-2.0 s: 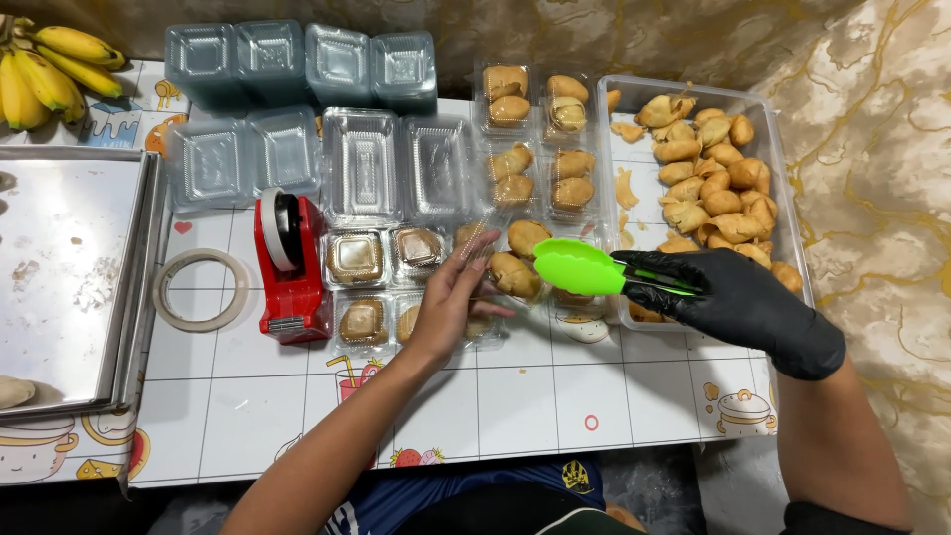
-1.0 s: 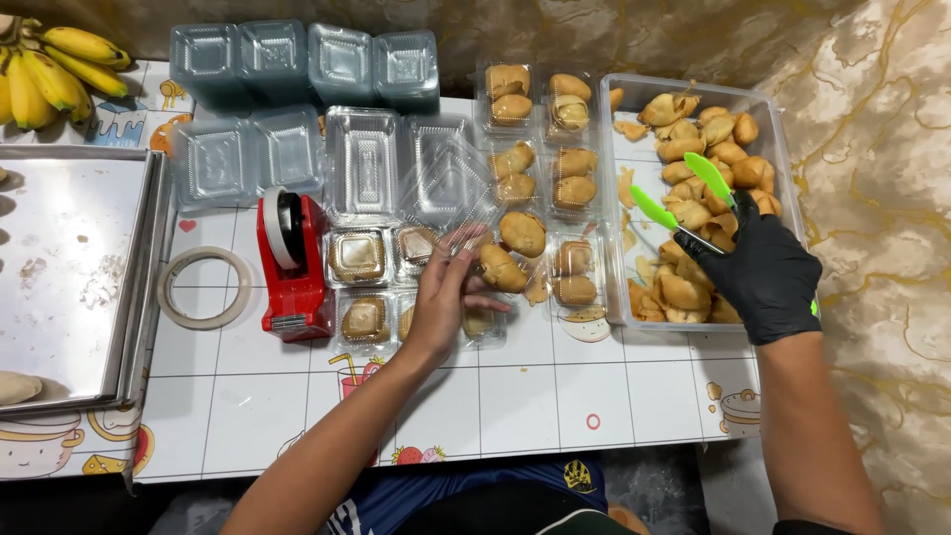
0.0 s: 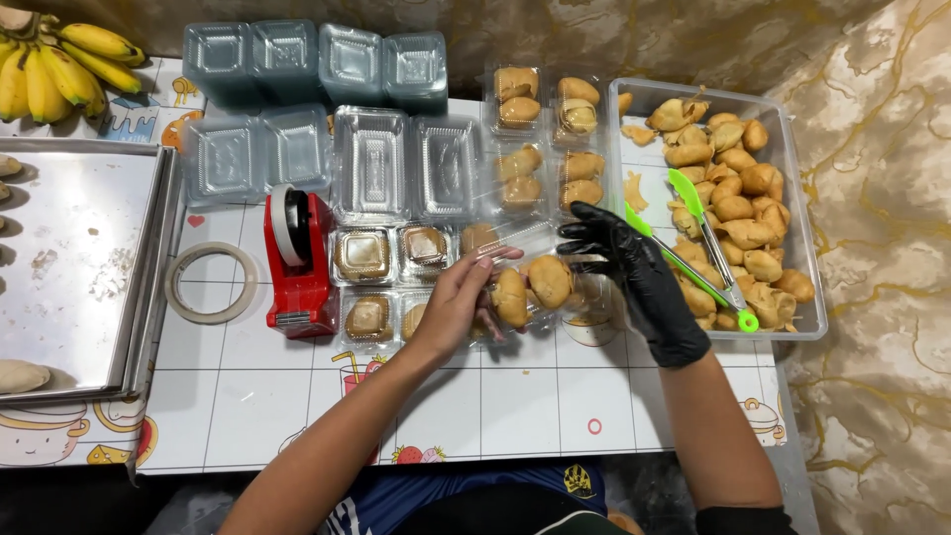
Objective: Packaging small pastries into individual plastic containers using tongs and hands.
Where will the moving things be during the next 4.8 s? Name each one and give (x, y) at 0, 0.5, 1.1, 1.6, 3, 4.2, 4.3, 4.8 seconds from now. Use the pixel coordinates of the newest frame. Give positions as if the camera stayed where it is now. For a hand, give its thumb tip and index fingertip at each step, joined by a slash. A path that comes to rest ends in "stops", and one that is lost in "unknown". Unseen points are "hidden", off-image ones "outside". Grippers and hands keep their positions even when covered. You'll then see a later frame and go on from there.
clear container with two pastries: (528, 285) (520, 274) (526, 288) (539, 294) (538, 291) (549, 281) stops
left hand: (482, 260)/(512, 253) (458, 251)/(496, 237) (501, 269)/(512, 251) (488, 284)/(494, 272) (291, 346)/(292, 342) (509, 283)/(525, 226) (510, 288)/(521, 231) (519, 296)/(512, 275)
right hand: (616, 227)/(576, 213) (562, 264)/(547, 247) (530, 307)/(535, 242) (532, 304)/(542, 253) (533, 297)/(538, 252) (542, 288)/(553, 241) (543, 289)/(554, 242) (532, 299)/(551, 237)

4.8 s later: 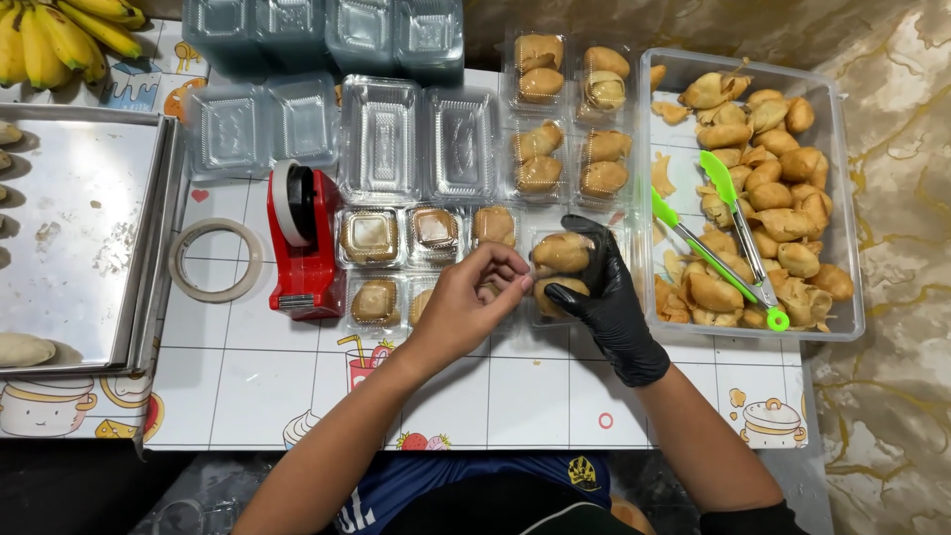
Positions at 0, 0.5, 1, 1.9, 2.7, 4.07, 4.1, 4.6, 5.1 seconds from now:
clear container with two pastries: (560, 273) (559, 269) (562, 269) (596, 237) (548, 266) stops
small clear box with one pastry: (434, 229) (434, 229) (434, 229) (434, 229) (434, 229) (432, 232) (432, 232) (428, 232) (413, 230)
small clear box with one pastry: (493, 227) (493, 227) (493, 227) (493, 227) (481, 229) (484, 230) (483, 230) (480, 230) (466, 230)
left hand: (533, 290)/(526, 267) (525, 284)/(526, 272) (521, 281)/(531, 268) (535, 295)/(530, 291) (519, 292)/(510, 259) (528, 309)/(536, 239) (528, 309)/(536, 240) (521, 309)/(533, 241) (510, 306)/(517, 238)
right hand: (546, 292)/(570, 226) (538, 294)/(597, 199) (541, 295)/(596, 198) (588, 258)/(624, 193) (549, 286)/(555, 234) (547, 312)/(548, 244) (547, 312)/(547, 245) (540, 305)/(549, 239) (542, 308)/(555, 239)

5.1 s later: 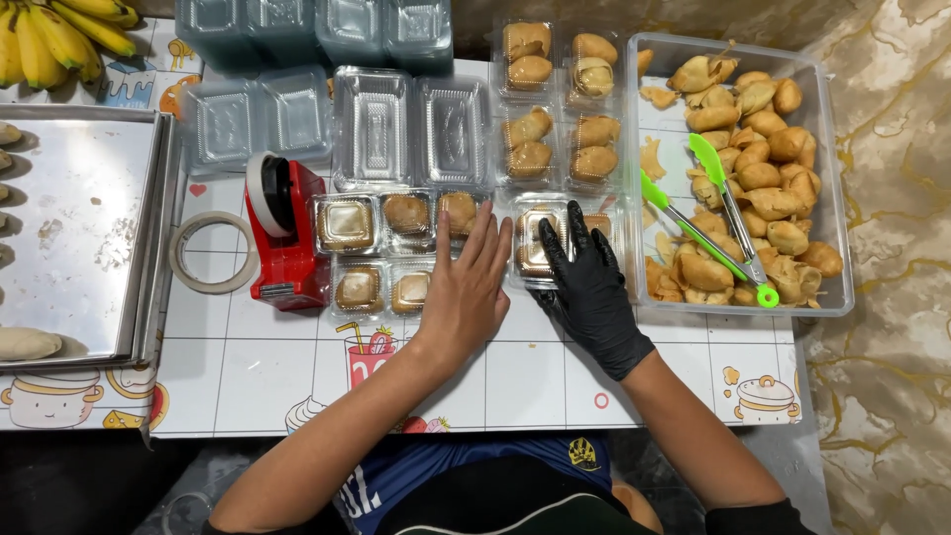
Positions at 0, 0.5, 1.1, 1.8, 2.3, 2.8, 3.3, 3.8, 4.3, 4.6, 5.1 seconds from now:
clear hinged plastic container: hidden hidden hidden hidden hidden hidden (253, 119) (252, 117) (254, 79) outside (560, 198)
left hand: (502, 287)/(507, 220) (504, 290)/(508, 223) (508, 294)/(515, 222) (300, 147)/(297, 145) (298, 143)/(298, 149) (306, 150)/(300, 154) (315, 149)/(298, 133) (285, 126)/(284, 124) (264, 86)/(258, 77) (270, 17)/(263, 3) (561, 213)/(573, 162)
right hand: (534, 289)/(545, 220) (524, 287)/(543, 218) (522, 304)/(542, 229) (531, 289)/(540, 246) stops

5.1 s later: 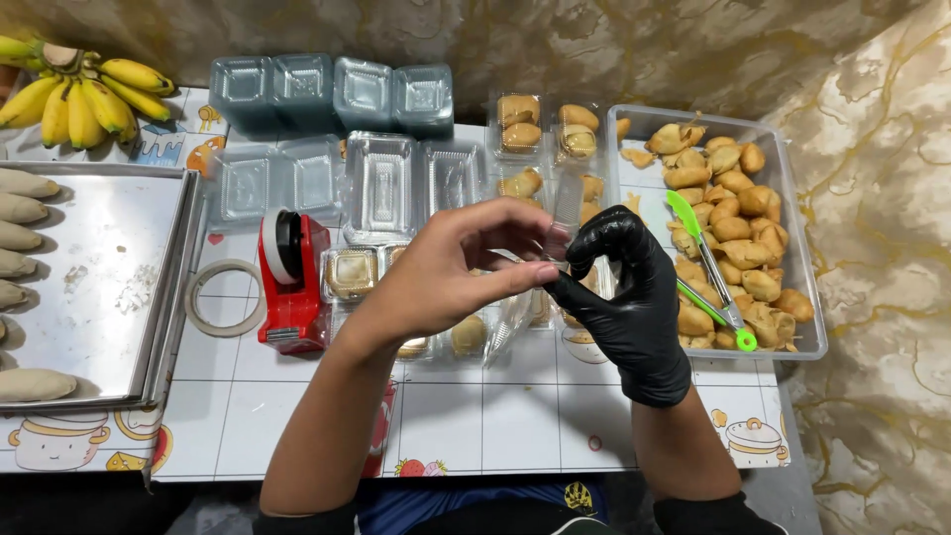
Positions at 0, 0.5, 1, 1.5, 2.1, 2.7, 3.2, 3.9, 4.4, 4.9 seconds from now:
clear hinged plastic container: (547, 260) (553, 247) (557, 245) (559, 236) (557, 236) (564, 217) (550, 203) (553, 203) (551, 199) (499, 104)
left hand: (547, 274)/(556, 232) (546, 283)/(562, 246) (547, 278)/(566, 249) (552, 269)/(569, 246) (555, 264)/(570, 244) (547, 260)/(563, 238) (565, 269)/(558, 244) (558, 261)/(560, 245) (562, 245)/(553, 236) (499, 195)/(495, 181)
right hand: (541, 277)/(576, 255) (555, 278)/(582, 258) (560, 278)/(584, 256) (548, 288)/(583, 253) (554, 287)/(584, 253) (553, 269)/(595, 217) (541, 277)/(573, 196) (549, 273)/(576, 190) (560, 249)/(587, 185) (620, 186)/(642, 170)

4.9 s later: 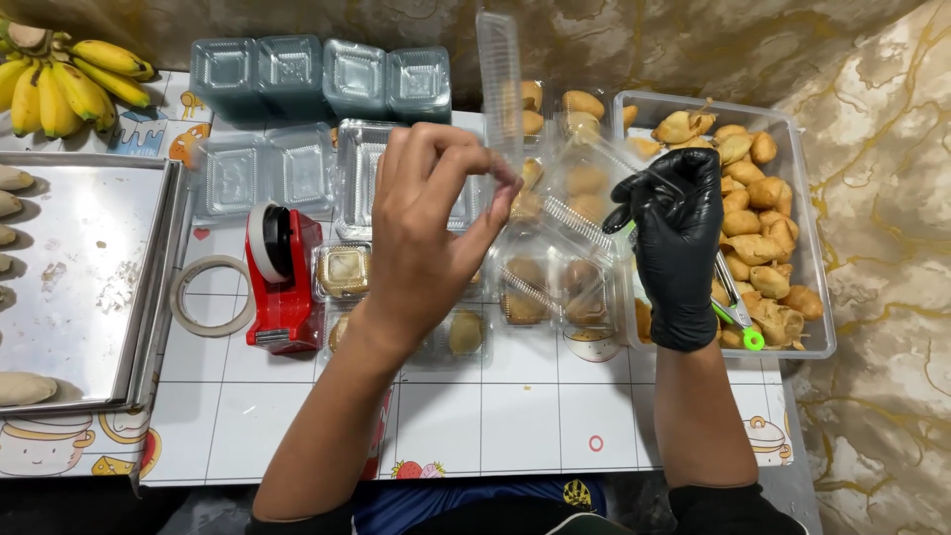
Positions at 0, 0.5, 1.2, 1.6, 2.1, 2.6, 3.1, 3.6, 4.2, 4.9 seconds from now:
green-tipped tongs: (725, 290) (725, 290) (725, 290) (725, 290) (725, 290) (725, 290) (725, 290) (725, 290) (699, 247) (817, 169)
clear hinged plastic container: (501, 97) (532, 149) (555, 99) (659, 79) (625, 83) (597, 91) (477, 196) (521, 289) (525, 304) (525, 295)
clear hinged plastic container: (572, 230) (526, 305) (519, 307) (350, 179) (273, 165) (265, 171) stops
left hand: (500, 198)/(497, 184) (490, 173)/(498, 138) (522, 204)/(531, 190) (356, 112)/(358, 99) (283, 125)/(299, 122) (352, 125)/(355, 134) (423, 207)/(466, 198) (480, 275)/(509, 277) (500, 295)/(523, 300) (488, 282)/(516, 288)
right hand: (631, 184)/(655, 167) (590, 238)/(562, 194) (598, 210)/(585, 200) (697, 177)/(673, 160) (665, 177)/(654, 170) (635, 183)/(620, 173) (513, 286)/(504, 276) (622, 314)/(620, 293) (663, 278)/(714, 211) (818, 179)/(810, 162)

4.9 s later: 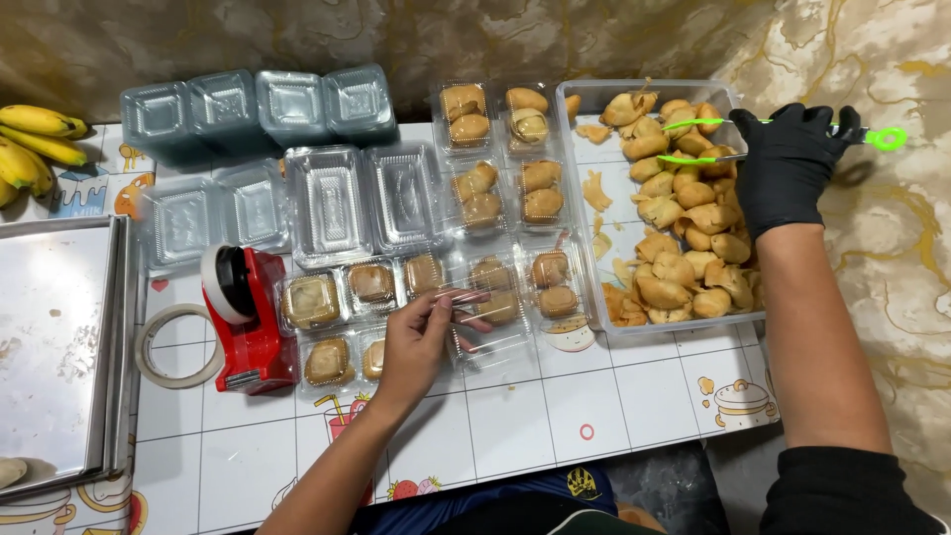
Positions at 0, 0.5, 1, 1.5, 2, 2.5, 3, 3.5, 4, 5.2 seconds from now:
green-tipped tongs: (750, 141) (712, 140) (593, 260) (569, 268) (562, 284) (555, 304) (623, 265) (770, 193) (769, 186) (524, 326)
clear hinged plastic container: (487, 305) (467, 277) (456, 272) (448, 270) (466, 287) (462, 275) (476, 282) (477, 284) (467, 279) (470, 306)
golden oval pastry: (648, 146) (617, 136) (496, 257) (466, 252) (476, 282) (479, 267) (481, 265) (481, 266) (471, 259) (496, 289)
golden oval pastry: hidden hidden hidden hidden hidden hidden hidden (719, 164) (714, 159) (461, 317)
left hand: (448, 298)/(479, 299) (429, 284)/(454, 262) (436, 293)/(436, 256) (441, 305)/(428, 259) (454, 313)/(445, 258) (451, 307)/(437, 261) (440, 299)/(446, 259) (435, 294)/(452, 256) (425, 294)/(440, 255) (421, 295)/(460, 276)
right hand: (759, 147)/(749, 133) (702, 166)/(708, 132) (595, 277)/(580, 221) (579, 293)/(559, 228) (574, 315)/(553, 252) (567, 317)/(536, 271) (624, 300)/(618, 233) (750, 219)/(790, 189) (758, 203)/(795, 186) (565, 341)/(547, 282)

